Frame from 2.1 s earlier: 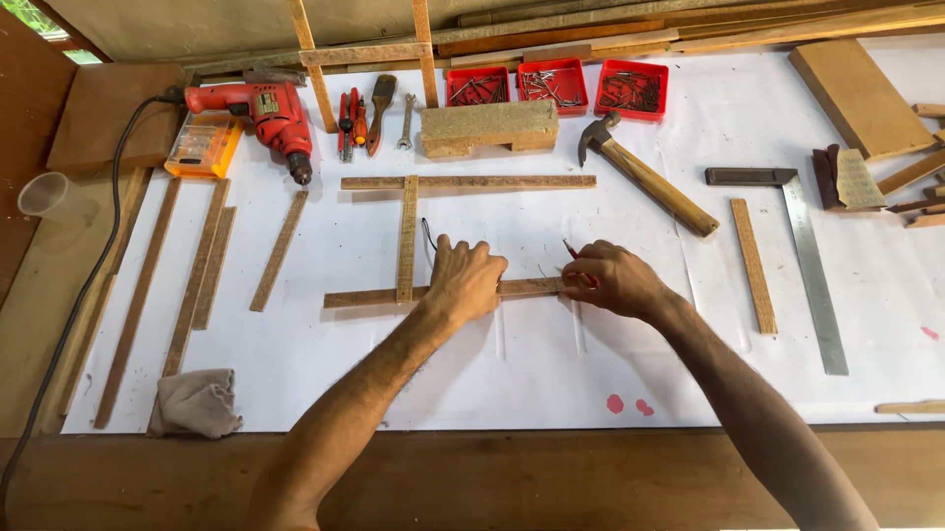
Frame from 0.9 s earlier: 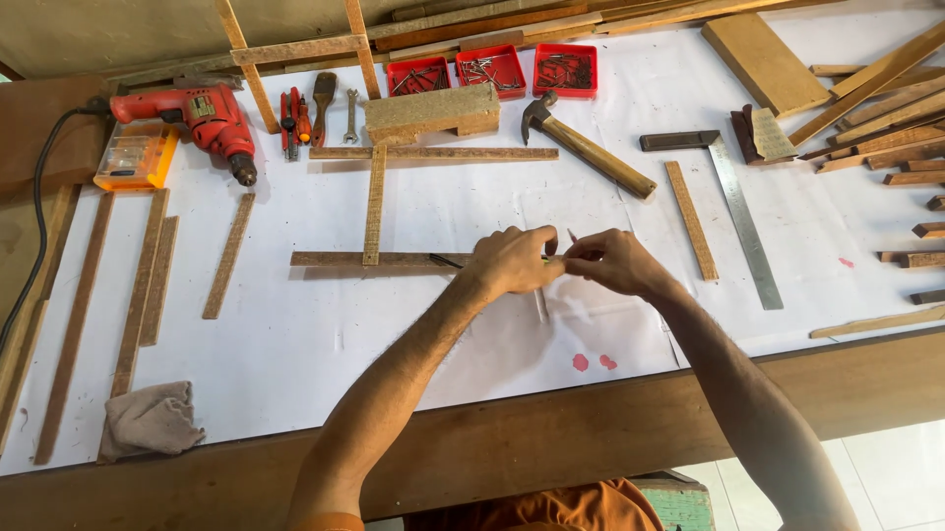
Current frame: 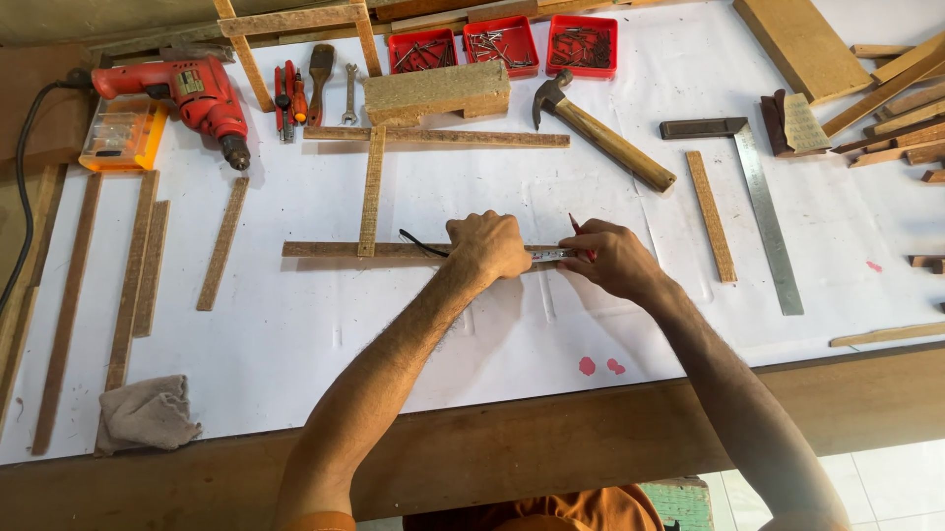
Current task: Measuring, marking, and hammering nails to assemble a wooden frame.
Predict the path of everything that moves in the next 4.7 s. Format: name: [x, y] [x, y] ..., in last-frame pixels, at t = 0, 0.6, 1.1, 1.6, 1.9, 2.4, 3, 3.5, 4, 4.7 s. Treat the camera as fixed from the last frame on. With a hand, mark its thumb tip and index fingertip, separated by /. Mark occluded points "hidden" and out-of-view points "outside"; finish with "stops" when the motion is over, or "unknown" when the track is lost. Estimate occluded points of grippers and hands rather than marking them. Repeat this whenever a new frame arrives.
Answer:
black and green tape measure: [527, 255] [510, 252] [492, 253] [493, 255] [492, 255] [492, 254] [493, 256] [494, 249] [565, 248] [795, 222]
red pencil: [580, 235] [573, 231] [575, 217] [513, 221] [514, 223] [516, 225] [518, 227] [538, 211] [619, 204] [834, 220]
left hand: [517, 264]/[500, 261] [490, 259]/[478, 258] [466, 255]/[462, 261] [466, 255]/[460, 264] [464, 255]/[459, 264] [469, 255]/[463, 261] [471, 261]/[464, 263] [486, 250]/[469, 260] [592, 275]/[564, 222] [783, 272]/[829, 202]
right hand: [561, 266]/[560, 247] [561, 265]/[562, 246] [563, 260]/[551, 210] [504, 215]/[502, 227] [496, 218]/[502, 229] [499, 224]/[505, 229] [499, 225]/[505, 230] [530, 190]/[521, 198] [597, 194]/[597, 205] [859, 189]/[815, 178]

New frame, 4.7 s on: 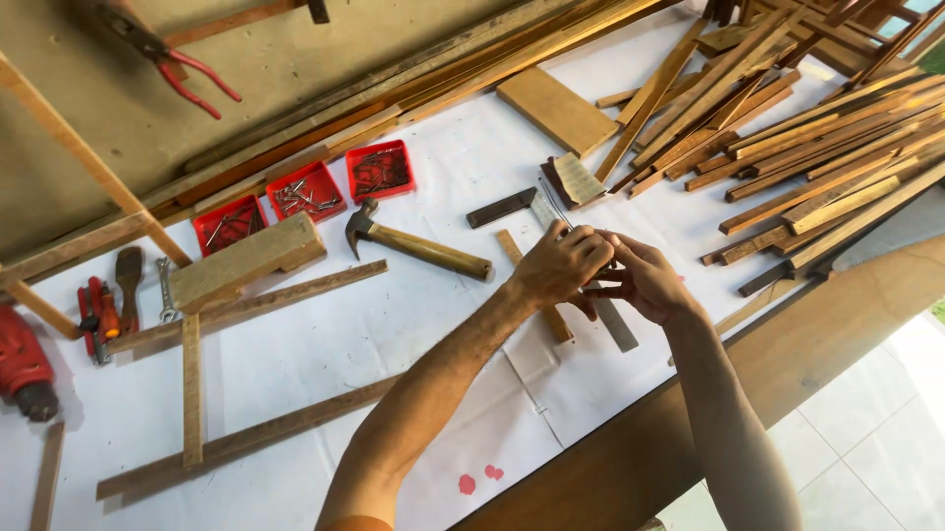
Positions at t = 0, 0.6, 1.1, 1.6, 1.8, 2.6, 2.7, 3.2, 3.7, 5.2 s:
black and green tape measure: [598, 270] [657, 239] [645, 238] [633, 237] stops
red pencil: [617, 265] [690, 202] [620, 201] [568, 183] [568, 167] [352, 292] [329, 329] [342, 359] [383, 370] [394, 365]
H-shaped wooden frame: [192, 389] [192, 389] [192, 389] [192, 389] [192, 389] [192, 389] [192, 389] [192, 389] [224, 371] [230, 376]
steel try square with black handle: [549, 221] [549, 221] [569, 242] [558, 217] [542, 180] [354, 304] [332, 307] [311, 368] [331, 364] [343, 360]
left hand: [600, 322]/[604, 254] [665, 287]/[660, 224] [579, 218]/[558, 189] [526, 211]/[515, 197] [535, 198]/[521, 180] [336, 332]/[328, 316] [332, 371]/[308, 350] [318, 458]/[299, 431] [340, 459]/[324, 435] [366, 460]/[352, 434]
right hand: [619, 238]/[592, 233] [669, 206]/[668, 196] [598, 211]/[603, 193] [547, 216]/[553, 191] [553, 201]/[559, 169] [362, 321]/[347, 308] [340, 345]/[323, 336] [340, 399]/[330, 371] [386, 410]/[383, 389] [399, 407]/[396, 383]

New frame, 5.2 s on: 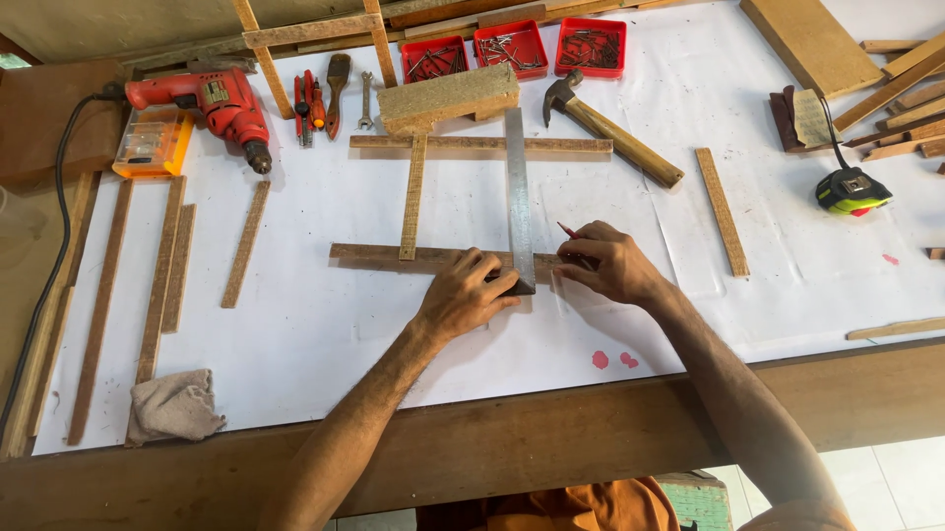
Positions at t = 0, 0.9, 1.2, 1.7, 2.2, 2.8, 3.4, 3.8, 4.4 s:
red pencil: [570, 233] [571, 235] [571, 234] [571, 236] [578, 236] [570, 254] [569, 264] [570, 258] [568, 251]
H-shaped wooden frame: [413, 198] [409, 206] [412, 207] [409, 207] [413, 217] stops
left hand: [517, 307]/[513, 280] [525, 301]/[534, 276] stops
right hand: [562, 272]/[564, 251] [565, 273]/[562, 252] [565, 271]/[563, 249] [563, 272]/[562, 252] [558, 282]/[557, 225] [562, 254]/[560, 247] [556, 268]/[553, 261] [558, 256]/[557, 251] [559, 248]/[557, 244]

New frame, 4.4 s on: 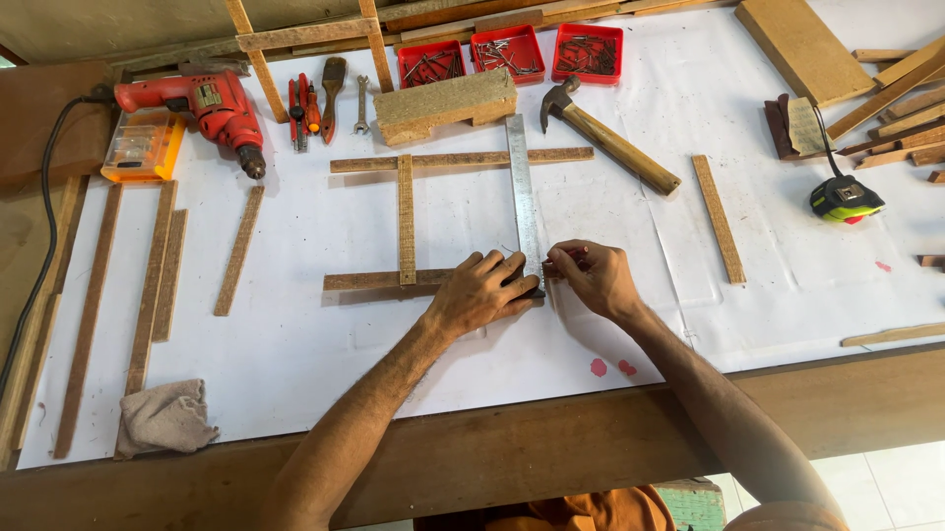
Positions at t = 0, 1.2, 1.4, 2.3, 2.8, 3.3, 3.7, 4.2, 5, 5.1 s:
red pencil: [565, 258] [571, 263] [585, 250] [770, 206] [843, 189] [816, 195] [807, 208] [792, 209] [766, 210] [766, 210]
steel try square with black handle: [524, 220] [524, 219] [529, 216] [763, 135] [811, 156] [793, 153] [790, 163] [787, 179] stops
left hand: [530, 306]/[533, 281] [532, 305]/[532, 281] [535, 304]/[535, 278] [740, 269]/[753, 250] [776, 258]/[773, 215] [757, 241]/[744, 209] [755, 225]/[738, 196] [721, 210]/[728, 197] [492, 138]/[481, 111] [492, 134]/[480, 105]
right hand: [557, 255]/[554, 251] [560, 259]/[556, 260] [572, 247]/[565, 255] [742, 196]/[727, 186] [815, 186]/[803, 186] [784, 203]/[798, 190] [784, 217]/[796, 203] [770, 214]/[752, 188] [516, 126]/[503, 94] [501, 124]/[492, 92]

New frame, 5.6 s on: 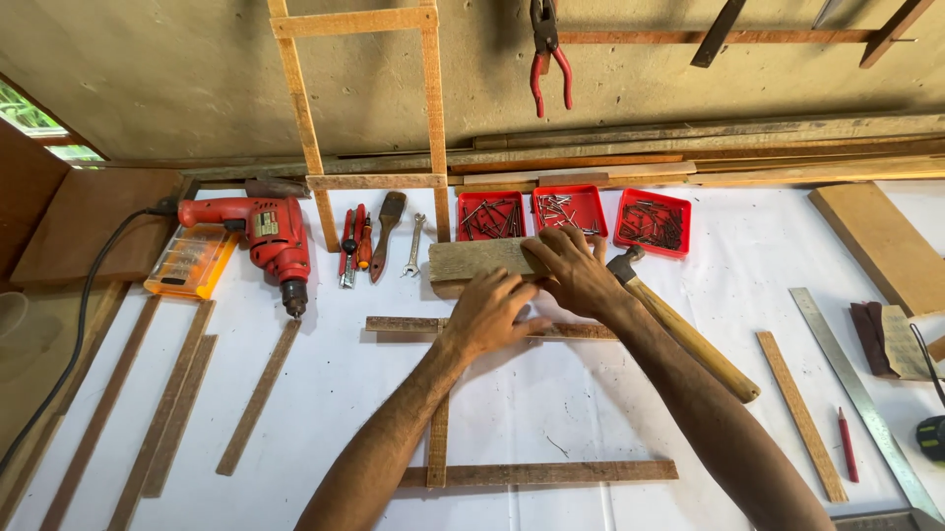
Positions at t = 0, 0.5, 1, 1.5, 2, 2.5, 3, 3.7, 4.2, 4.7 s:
H-shaped wooden frame: [440, 407] [405, 435] [372, 437] [387, 419] [392, 408] [393, 407] [401, 416] [401, 416] [394, 404] [396, 417]
thick wooden block: [498, 261] [532, 293] [540, 339] [530, 355] [531, 349] [549, 361] stops
short light wooden strip: [802, 416] [802, 416] [802, 416] [802, 416] [802, 416] [802, 416] [785, 408] [669, 408] [561, 391] [562, 419]
left hand: [547, 316]/[529, 290] [513, 368]/[507, 340] [475, 363]/[473, 331] [493, 351]/[487, 321] [518, 337]/[519, 316] [577, 366]/[577, 339] [732, 426]/[731, 403] [647, 371]/[646, 353] [520, 342]/[517, 327] [530, 373]/[528, 357]
right hand: [535, 284]/[526, 243] [571, 320]/[571, 270] [591, 368]/[595, 302] [584, 346]/[587, 319] [584, 336]/[582, 307] [646, 355]/[649, 327] [777, 425]/[797, 417] [676, 424]/[667, 415] [571, 403]/[569, 399] [597, 408]/[600, 402]

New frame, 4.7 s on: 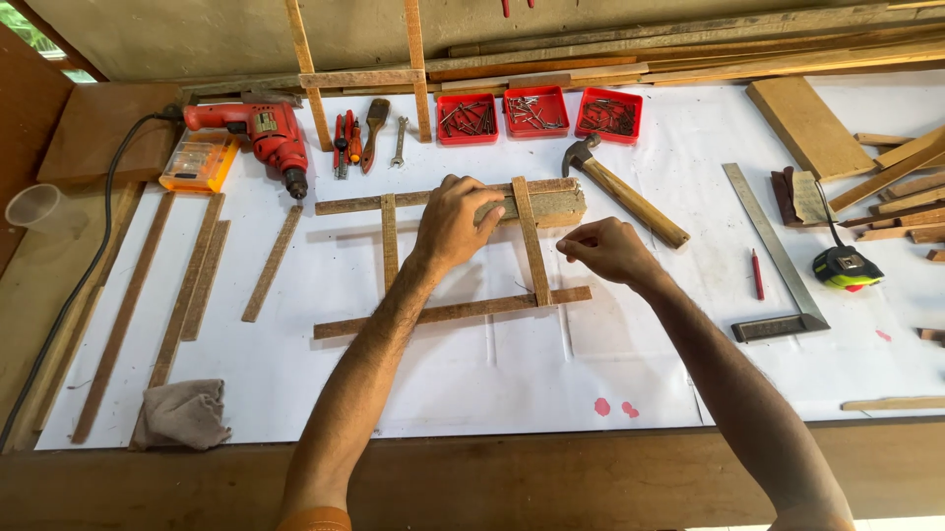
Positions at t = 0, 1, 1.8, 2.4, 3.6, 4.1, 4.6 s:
H-shaped wooden frame: [390, 258] [385, 283] stops
short light wooden strip: [532, 240] [532, 240] [532, 240] [532, 240] [532, 240] [532, 240] [533, 269]
claw hammer with wooden handle: [625, 196] [625, 196] [625, 196] [625, 196] [625, 196] [638, 209] [555, 200]
small metal nail: hidden hidden hidden hidden [598, 144] [525, 181] [508, 205]
left hand: [501, 214]/[500, 201] [568, 187]/[566, 183] [571, 132]/[575, 125] [571, 132]/[570, 126] [603, 143]/[600, 135] [535, 184]/[531, 179] [504, 207]/[503, 202]
right hand: [561, 247]/[565, 247] [615, 182]/[611, 171] [598, 133]/[587, 122] [584, 137]/[581, 124] [613, 194]/[625, 176] [616, 196]/[628, 201] [527, 203]/[537, 183]

